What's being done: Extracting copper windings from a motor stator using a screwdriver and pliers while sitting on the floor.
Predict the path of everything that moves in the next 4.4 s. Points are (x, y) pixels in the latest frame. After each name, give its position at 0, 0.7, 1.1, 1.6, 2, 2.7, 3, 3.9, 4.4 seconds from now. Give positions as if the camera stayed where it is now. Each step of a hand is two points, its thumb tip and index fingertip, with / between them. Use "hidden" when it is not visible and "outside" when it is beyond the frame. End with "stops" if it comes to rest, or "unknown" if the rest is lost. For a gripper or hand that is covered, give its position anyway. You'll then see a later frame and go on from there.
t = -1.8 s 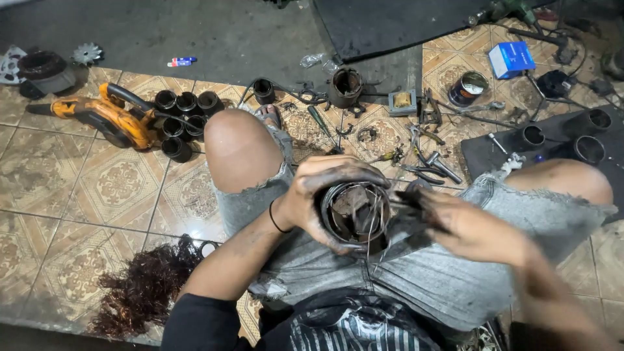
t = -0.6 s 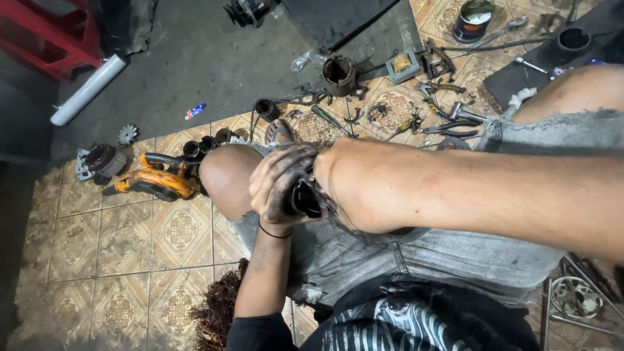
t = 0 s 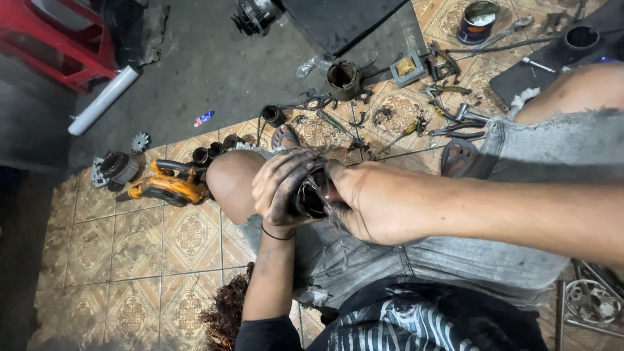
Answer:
black cylindrical motor stator: (310, 193) (329, 172) (337, 174) (349, 204) (332, 186) (329, 187) (327, 196) (329, 202) (336, 198)
red-handled long-nose pliers: (331, 190) (388, 189) (393, 201) (466, 190) (488, 200) (529, 107) (584, 21) (404, 160) (403, 158)
left hand: (321, 204)/(315, 166) (351, 184)/(326, 143) (352, 187)/(333, 145) (350, 231)/(352, 173) (348, 209)/(340, 168) (344, 212)/(336, 169) (336, 198)/(339, 177) (313, 198)/(341, 151) (323, 190)/(339, 152)
right hand: (341, 209)/(346, 211) (430, 205)/(411, 204) (396, 220)/(384, 193) (489, 204)/(482, 207) (519, 224)/(488, 195) (523, 122)/(529, 117) (614, 52)/(588, 18) (423, 176)/(397, 146) (421, 178)/(399, 144)

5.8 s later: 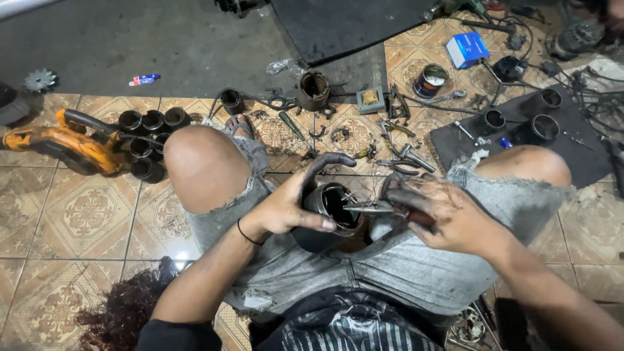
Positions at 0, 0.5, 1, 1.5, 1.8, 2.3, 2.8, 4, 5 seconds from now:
black cylindrical motor stator: (329, 215) (341, 192) (309, 146) (297, 127) (330, 138) (323, 132) (315, 137) (325, 149) (332, 153)
red-handled long-nose pliers: (395, 210) (395, 161) (374, 131) (381, 140) (397, 119) (366, 149) (411, 145) (414, 153) (387, 163)
left hand: (329, 230)/(344, 162) (351, 238)/(350, 157) (325, 178)/(282, 122) (330, 153)/(294, 96) (342, 166)/(320, 112) (339, 157)/(309, 105) (333, 167)/(300, 104) (342, 186)/(334, 129) (340, 180)/(325, 117)
right hand: (415, 223)/(405, 196) (409, 189)/(394, 175) (386, 165)/(366, 135) (391, 165)/(377, 134) (408, 143)/(398, 117) (389, 176)/(380, 141) (441, 170)/(416, 130) (434, 184)/(427, 154) (431, 176)/(409, 159)

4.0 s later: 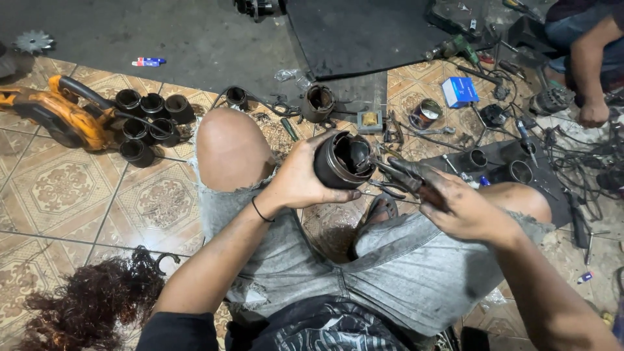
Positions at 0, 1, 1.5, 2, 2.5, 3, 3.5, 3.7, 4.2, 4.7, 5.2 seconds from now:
black cylindrical motor stator: (344, 161) (346, 166) (336, 161) (344, 183) (358, 189) (365, 188) (366, 189) (370, 193) (363, 181) (331, 148) (299, 120)
red-handled long-nose pliers: (411, 181) (395, 183) (406, 189) (386, 203) hidden hidden hidden hidden hidden (352, 198) (337, 243)
left hand: (355, 197)/(354, 144) (349, 193)/(346, 133) (355, 187)/(335, 130) (366, 221)/(349, 150) (387, 229)/(372, 157) (386, 227)/(368, 156) (389, 229)/(371, 156) (394, 233)/(374, 160) (386, 218)/(365, 150) (348, 139)/(339, 144) (292, 100)/(299, 113)
right hand: (426, 212)/(423, 184) (434, 201)/(414, 183) (479, 207)/(450, 182) (376, 216)/(370, 183) (374, 207)/(359, 171) (361, 207)/(357, 175) (384, 213)/(384, 192) (364, 204)/(366, 179) (364, 204)/(369, 182) (340, 203)/(344, 205) (324, 257)/(335, 267)

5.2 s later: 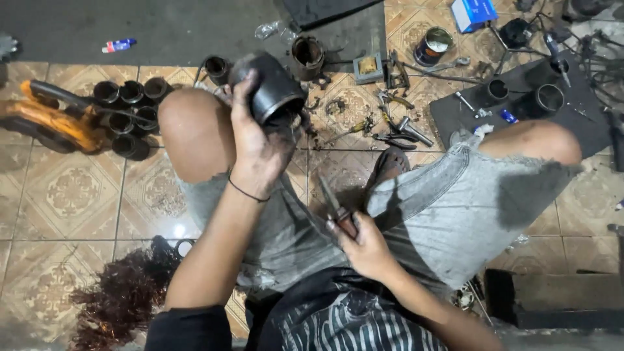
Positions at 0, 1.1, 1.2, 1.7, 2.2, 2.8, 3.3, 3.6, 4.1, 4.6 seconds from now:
black cylindrical motor stator: (267, 89) (294, 104) (293, 103) (292, 96) (299, 101) (318, 63) (306, 17) (311, 13) (310, 14) outside
red-handled long-nose pliers: (339, 214) (345, 163) (344, 161) (355, 165) (351, 137) (356, 132) (401, 128) (398, 60) (375, 75) (463, 79)
left hand: (250, 68)/(267, 79) (278, 91)/(292, 95) (275, 89)/(291, 93) (263, 86)/(291, 96) (280, 90)/(297, 94) (309, 43)/(318, 40) outside outside/(315, 4) outside/(317, 18) outside
right hand: (328, 231)/(340, 240) (357, 189)/(356, 190) (354, 186)/(356, 184) (367, 193)/(363, 187) (368, 156)/(355, 157) (361, 154)/(352, 152) (428, 145)/(420, 154) (418, 78)/(415, 86) (391, 86)/(373, 67) (477, 98)/(466, 95)

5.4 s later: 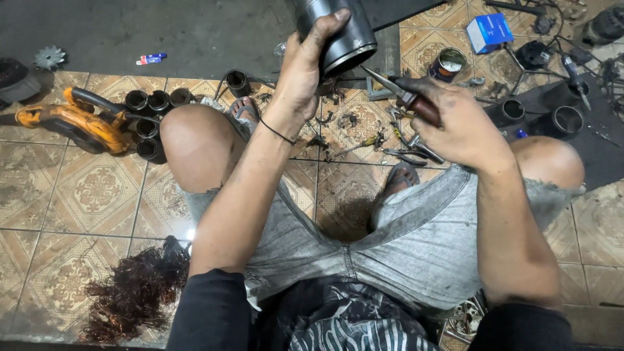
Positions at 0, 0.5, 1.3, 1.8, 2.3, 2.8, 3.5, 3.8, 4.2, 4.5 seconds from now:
black cylindrical motor stator: (336, 34) (343, 41) (352, 48) (336, 38) (231, 7) (312, 30) (336, 43) (338, 38) (329, 34) (342, 49)
red-handled long-nose pliers: (408, 98) (393, 102) (391, 105) (392, 106) (438, 135) (394, 107) (394, 119) (393, 111) (401, 97) (395, 99)
left hand: (339, 28)/(341, 27) (336, 28)/(351, 14) (358, 45)/(355, 43) (334, 26)/(339, 25) outside (311, 32)/(317, 18) (339, 43)/(339, 31) (340, 38)/(343, 25) (326, 37)/(326, 17) (348, 52)/(339, 35)
right hand: (423, 120)/(403, 82) (405, 124)/(389, 88) (401, 123)/(392, 90) (398, 122)/(384, 97) (453, 144)/(450, 153) (403, 126)/(382, 94) (406, 138)/(382, 106) (401, 131)/(385, 108) (407, 118)/(393, 110) (400, 120)/(393, 118)

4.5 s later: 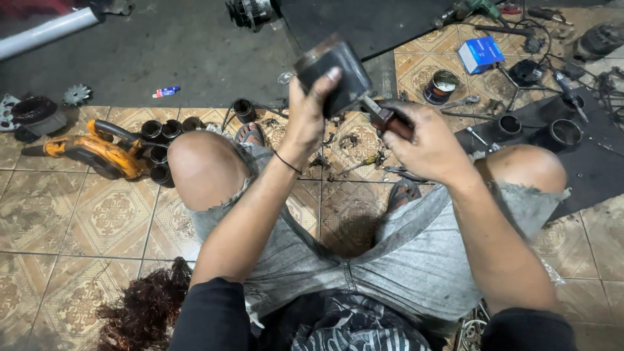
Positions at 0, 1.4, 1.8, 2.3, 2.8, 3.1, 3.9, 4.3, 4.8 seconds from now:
black cylindrical motor stator: (333, 76) (360, 87) (362, 94) (357, 98) (355, 93) (347, 132) (338, 173) (337, 165) (339, 161)
red-handled long-nose pliers: (384, 117) (402, 130) (386, 118) (390, 133) (470, 161) (461, 198) (438, 177) (415, 177) (368, 181)
left hand: (337, 78)/(331, 64) (380, 91)/(358, 67) (382, 96)/(366, 72) (375, 109)/(361, 65) (375, 100)/(362, 55) (348, 142)/(364, 97) (336, 190)/(356, 140) (328, 194)/(353, 130) (336, 178)/(355, 127)
right hand: (391, 136)/(384, 134) (395, 125)/(415, 164) (385, 120)/(395, 126) (407, 158)/(409, 161) (482, 181)/(478, 189) (488, 225)/(477, 239) (458, 193)/(436, 170) (434, 190)/(413, 176) (410, 193)/(394, 187)

